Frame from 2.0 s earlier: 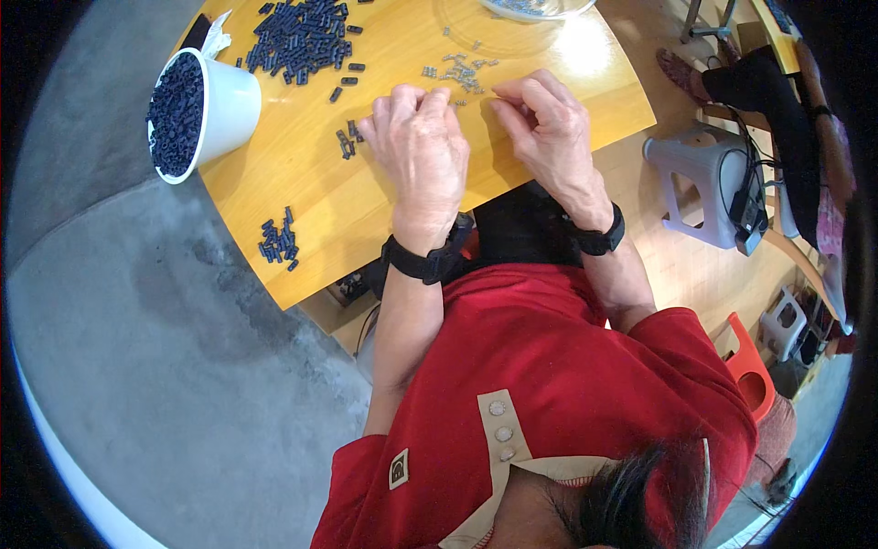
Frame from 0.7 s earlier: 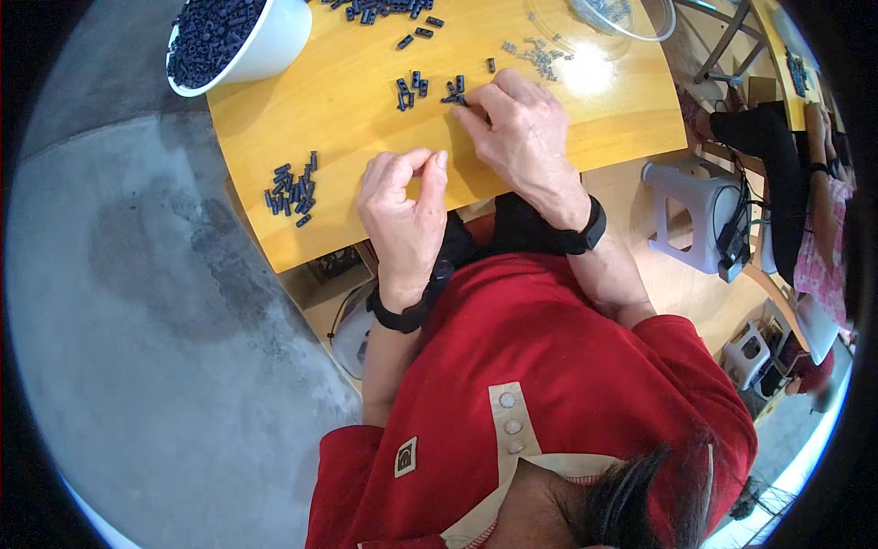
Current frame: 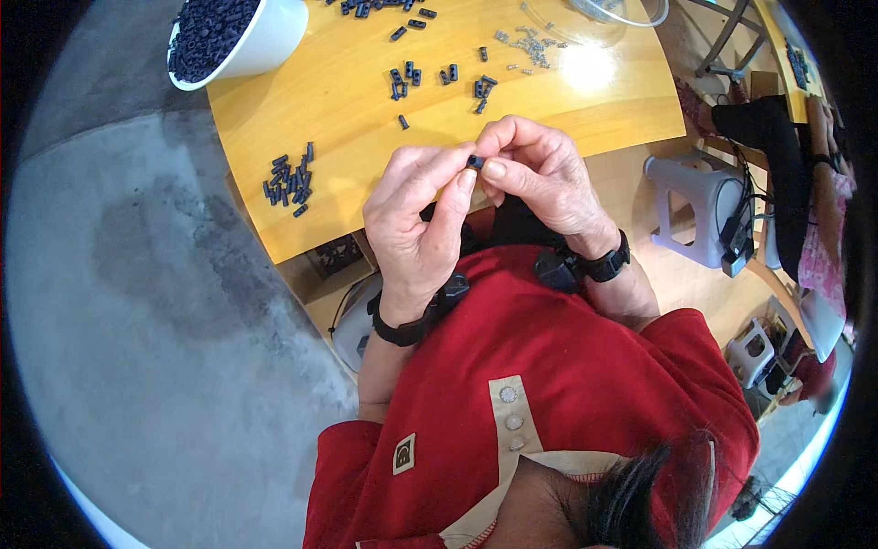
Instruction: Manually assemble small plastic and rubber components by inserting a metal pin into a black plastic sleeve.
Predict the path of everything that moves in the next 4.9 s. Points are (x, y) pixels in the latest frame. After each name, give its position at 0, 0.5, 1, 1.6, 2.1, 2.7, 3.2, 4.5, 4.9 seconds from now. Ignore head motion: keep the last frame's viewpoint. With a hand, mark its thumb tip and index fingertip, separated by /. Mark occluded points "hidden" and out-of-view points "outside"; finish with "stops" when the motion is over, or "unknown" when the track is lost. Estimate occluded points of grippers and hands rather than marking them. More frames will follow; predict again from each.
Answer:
black plastic sleeve: (475, 162) (472, 164) (471, 169) (470, 162) (463, 161) (472, 173) (480, 174) (486, 183) (479, 184)
left hand: (464, 173)/(465, 146) (464, 175)/(465, 152) (465, 181)/(460, 159) (464, 173)/(463, 158) (459, 175)/(456, 158) (465, 185)/(461, 167) (467, 186)/(467, 167) (471, 194)/(471, 180) (467, 196)/(465, 182)
right hand: (486, 161)/(474, 155) (482, 167)/(471, 157) (483, 175)/(474, 159) (525, 104)/(528, 97) (536, 100)/(537, 92) (507, 168)/(503, 156) (497, 176)/(498, 166) (505, 180)/(509, 176) (506, 179)/(511, 177)

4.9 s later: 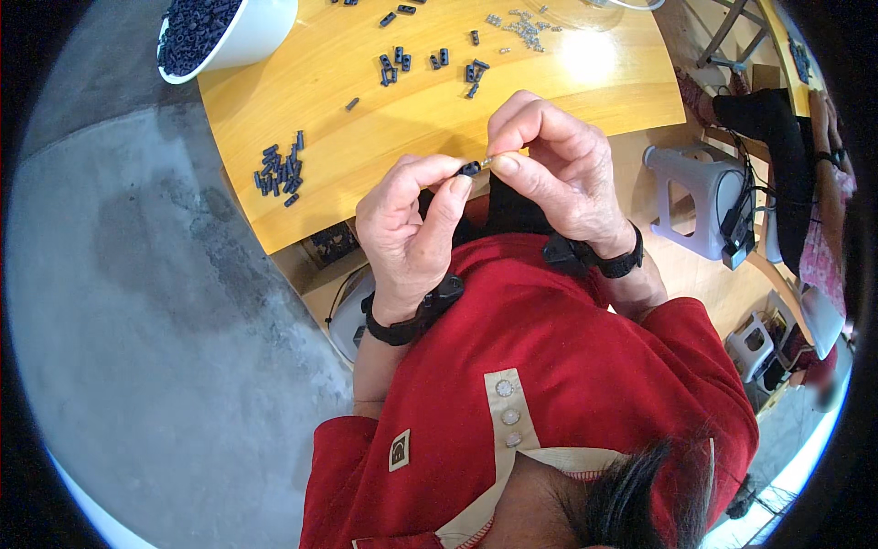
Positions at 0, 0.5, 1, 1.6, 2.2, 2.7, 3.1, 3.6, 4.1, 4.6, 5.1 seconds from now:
black plastic sleeve: (469, 169) (471, 169) (468, 175) (448, 157) (465, 169) (468, 169) (473, 172) (473, 172) (476, 176) (482, 175) (482, 168)
black plastic plunger: (472, 91) (472, 91) (472, 91) (483, 118) (496, 151) (495, 157) (493, 164) (484, 168) (492, 172) stops
left hand: (457, 182)/(454, 167) (456, 177)/(456, 163) (462, 183)/(463, 172) (440, 167)/(438, 157) (453, 179)/(454, 164) (458, 179)/(455, 167) (464, 181)/(461, 168) (462, 179)/(460, 169) (463, 180)/(464, 171) (467, 181)/(469, 171) (464, 180)/(468, 153)
right hand: (495, 164)/(500, 161) (489, 168)/(503, 163) (484, 168)/(487, 165) (495, 112)/(479, 100) (509, 132)/(491, 140) (512, 151)/(495, 140) (509, 159)/(500, 152) (496, 172)/(495, 164) (504, 167)/(488, 160) (502, 162)/(497, 165) (503, 147)/(477, 172)

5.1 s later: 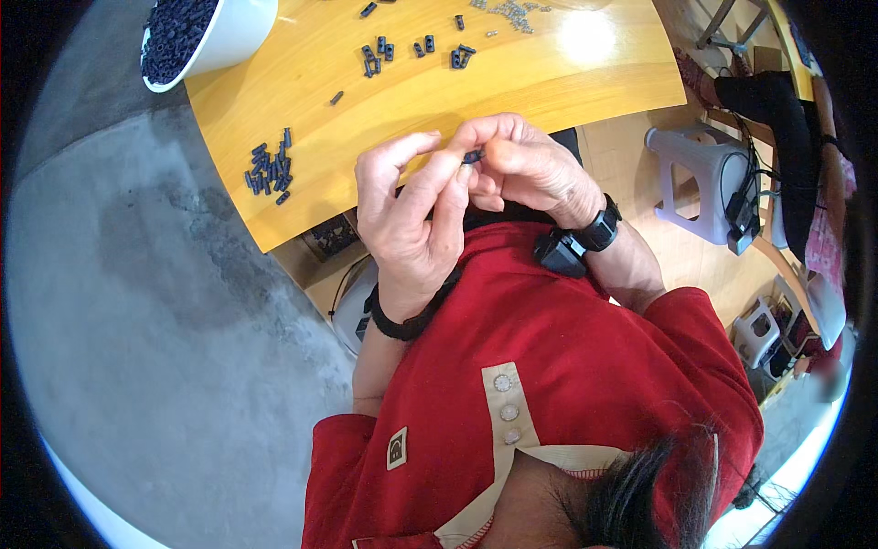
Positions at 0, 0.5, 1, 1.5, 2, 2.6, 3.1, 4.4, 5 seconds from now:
black plastic sleeve: (471, 158) (471, 178) (469, 182) (467, 186) (458, 183) (447, 180) (267, 179) hidden hidden
black plastic plunger: (336, 97) (336, 97) (336, 97) (336, 97) (336, 97) (336, 97) (336, 97) (406, 78) (393, 66)
left hand: (453, 171)/(454, 143) (457, 184)/(471, 150) (458, 188)/(463, 166) (458, 189)/(458, 178) (464, 192)/(466, 181) (438, 185)/(433, 175) (275, 164)/(263, 165) (408, 91)/(402, 85) (410, 92)/(401, 82)
right hand: (491, 135)/(465, 162) (480, 173)/(454, 181) (472, 175)/(444, 182) (480, 178)/(434, 186) (481, 182)/(443, 190) (449, 170)/(426, 180) (471, 107)/(486, 116) (473, 90)/(480, 84) (456, 78)/(463, 67)

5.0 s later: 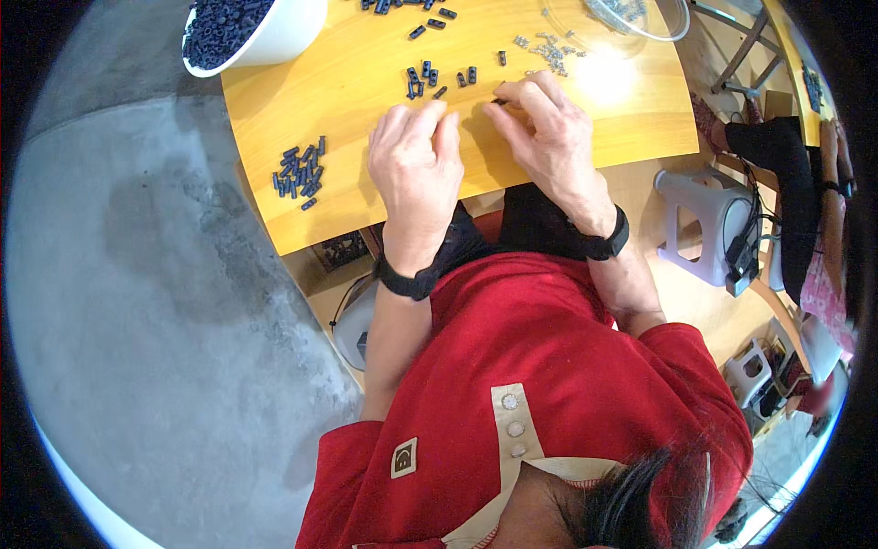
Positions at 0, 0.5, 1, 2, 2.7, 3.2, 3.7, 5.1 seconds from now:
black plastic sleeve: (499, 102) (493, 152) (494, 185) (484, 161) (495, 185) (502, 189) (510, 194) (457, 173)
small metal spring pin: hidden hidden hidden hidden (531, 167) (517, 186) hidden hidden
left hand: (449, 117)/(442, 107) (484, 164)/(478, 148) (486, 195)/(488, 186) (478, 169)/(476, 157) (485, 194)/(484, 178) (487, 196)/(488, 183) (492, 199)/(499, 186) (450, 184)/(446, 170)
right hand: (493, 109)/(502, 100) (502, 142)/(497, 148) (507, 179)/(496, 174) (538, 79)/(534, 71) (547, 168)/(530, 154) (525, 189)/(533, 168) (519, 200)/(529, 182) (457, 101)/(448, 91)

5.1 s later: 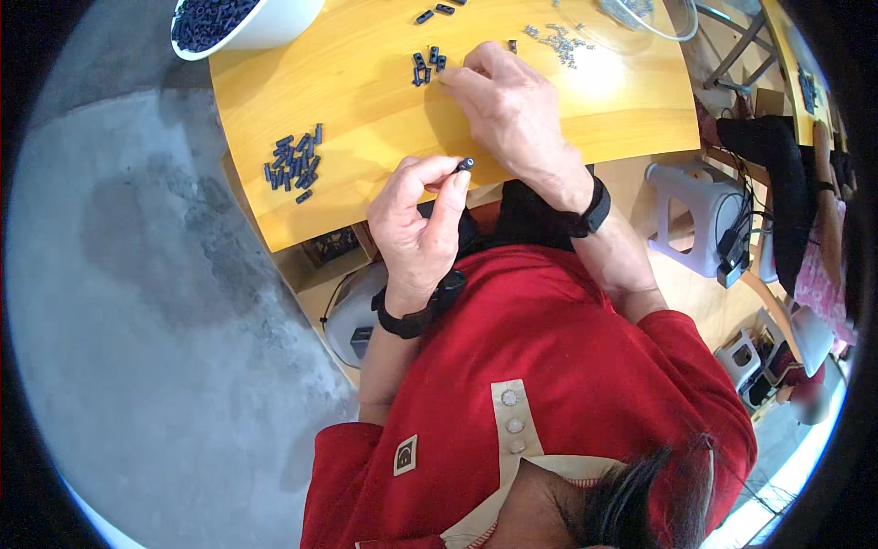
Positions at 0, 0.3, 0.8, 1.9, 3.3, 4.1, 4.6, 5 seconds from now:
black plastic plunger: hidden (455, 97) (540, 168) (544, 188) (542, 195) (546, 192) hidden hidden
black plastic sleeve: (465, 165) (455, 163) (497, 181) (516, 192) (522, 196) (528, 192) (526, 210) (447, 187)
left hand: (457, 175)/(453, 161) (452, 172)/(447, 160) (488, 190)/(486, 176) (502, 198)/(503, 187) (507, 199)/(512, 192) (507, 198)/(518, 186) (504, 217)/(526, 193) (511, 220)/(520, 205)
right hand: (462, 90)/(453, 80) (472, 106)/(465, 93) (550, 162)/(533, 148) (547, 190)/(541, 177) (551, 188)/(542, 185) (549, 177)/(505, 187) (541, 205)/(506, 210) (529, 220)/(522, 214)

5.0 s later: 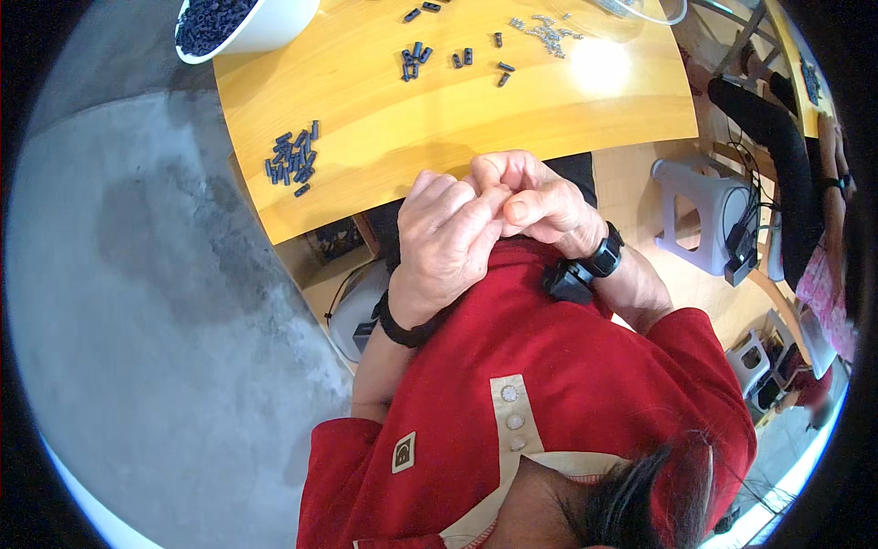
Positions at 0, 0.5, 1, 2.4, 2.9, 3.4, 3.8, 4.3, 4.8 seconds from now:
black plastic sleeve: (436, 178) (356, 162) hidden hidden hidden hidden hidden hidden hidden
black plastic sleeve: hidden hidden hidden hidden (463, 83) (463, 83) (463, 83) (462, 83) (468, 112)
small black plastic piece: (498, 40) (498, 40) (498, 40) (498, 40) (498, 44) (491, 59) stops
left hand: (501, 210)/(508, 194) (357, 170)/(350, 161) (299, 158)/(288, 154) (472, 121)/(462, 70) (441, 177)/(450, 153) outside outside outside (417, 195)/(418, 180)
right hand: (514, 207)/(511, 204) (492, 153)/(499, 149) (508, 125)/(516, 133) (518, 94)/(525, 80) (507, 73)/(503, 45) (488, 103)/(483, 83) (442, 145)/(452, 140) (476, 97)/(492, 95) (477, 120)/(480, 115)

